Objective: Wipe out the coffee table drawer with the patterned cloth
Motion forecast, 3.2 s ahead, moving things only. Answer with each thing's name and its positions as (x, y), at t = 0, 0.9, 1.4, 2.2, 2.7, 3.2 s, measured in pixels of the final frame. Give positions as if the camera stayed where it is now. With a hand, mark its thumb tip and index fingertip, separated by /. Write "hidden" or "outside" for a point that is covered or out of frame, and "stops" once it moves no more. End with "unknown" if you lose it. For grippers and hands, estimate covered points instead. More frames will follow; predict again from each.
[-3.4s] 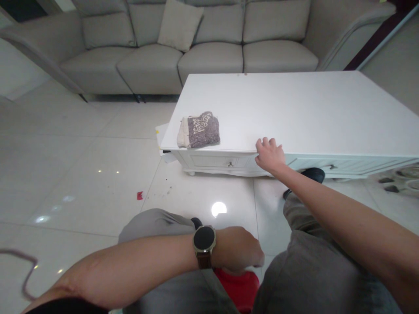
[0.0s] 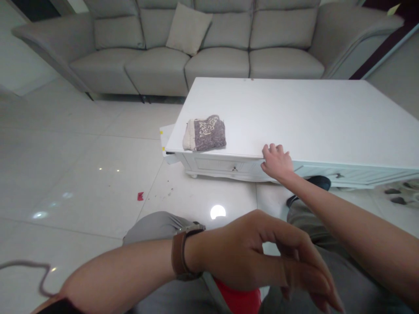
left hand: (356, 303)/(321, 309) (258, 236)/(255, 240) (256, 225)/(251, 225) (241, 203)/(237, 208) (229, 186)/(225, 192) (219, 190)/(220, 191)
right hand: (261, 161)/(263, 146) (269, 162)/(266, 156) (277, 161)/(273, 158) (302, 165)/(293, 161) unknown

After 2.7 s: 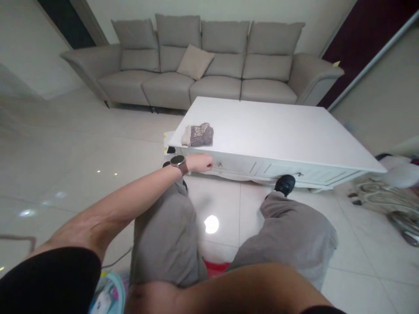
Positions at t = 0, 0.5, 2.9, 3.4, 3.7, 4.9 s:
wooden drawer with white front: (221, 164) (221, 164) (220, 166) (219, 165) (219, 166) (219, 172)
left hand: (209, 167)/(207, 172) (203, 172)/(204, 173) (218, 178)/(220, 178) (189, 160)/(192, 156) (190, 163)/(191, 158) (189, 179)/(189, 175)

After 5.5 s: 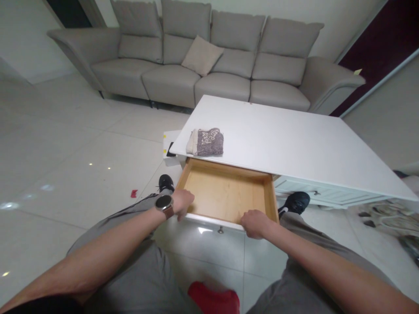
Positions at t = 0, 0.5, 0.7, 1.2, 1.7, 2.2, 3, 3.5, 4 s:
purple and beige patterned cloth: (206, 142) (206, 142) (206, 142) (206, 142) (207, 141) (218, 150) (242, 185) (228, 194) (222, 189)
left hand: (178, 221)/(186, 209) (206, 180)/(205, 182) (215, 180)/(213, 182) (227, 231)/(237, 243) (210, 162)/(212, 159) (216, 162)/(221, 162) (242, 214)/(245, 214) (226, 231)/(230, 226) (223, 227)/(230, 223)
right hand: (250, 228)/(247, 226) (249, 228)/(246, 225) (249, 227)/(246, 225) (248, 228)/(247, 225) (247, 229)/(246, 225) (235, 220)/(231, 213) (246, 184)/(247, 181) (238, 218)/(225, 200) (222, 207)/(217, 187)

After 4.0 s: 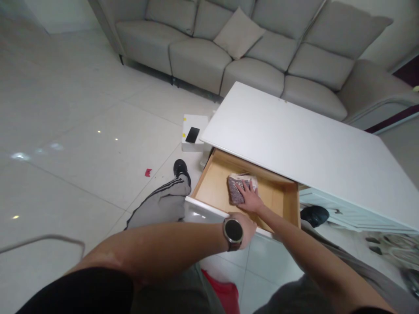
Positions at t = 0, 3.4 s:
purple and beige patterned cloth: (242, 188) (224, 174)
right hand: (237, 205)/(235, 184) (231, 187)/(216, 172)

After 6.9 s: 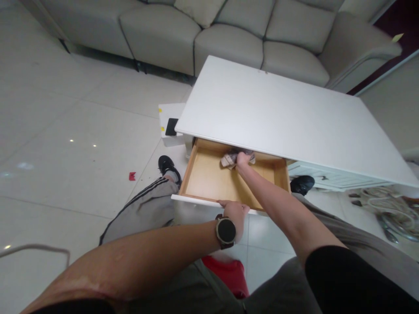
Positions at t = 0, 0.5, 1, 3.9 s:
purple and beige patterned cloth: (237, 159) (266, 165) hidden (205, 158)
left hand: (235, 212)/(243, 206) (236, 217)/(243, 206) (232, 220)/(243, 208) (233, 219)/(247, 209)
right hand: (241, 154)/(251, 148) (272, 163)/(277, 161) unknown

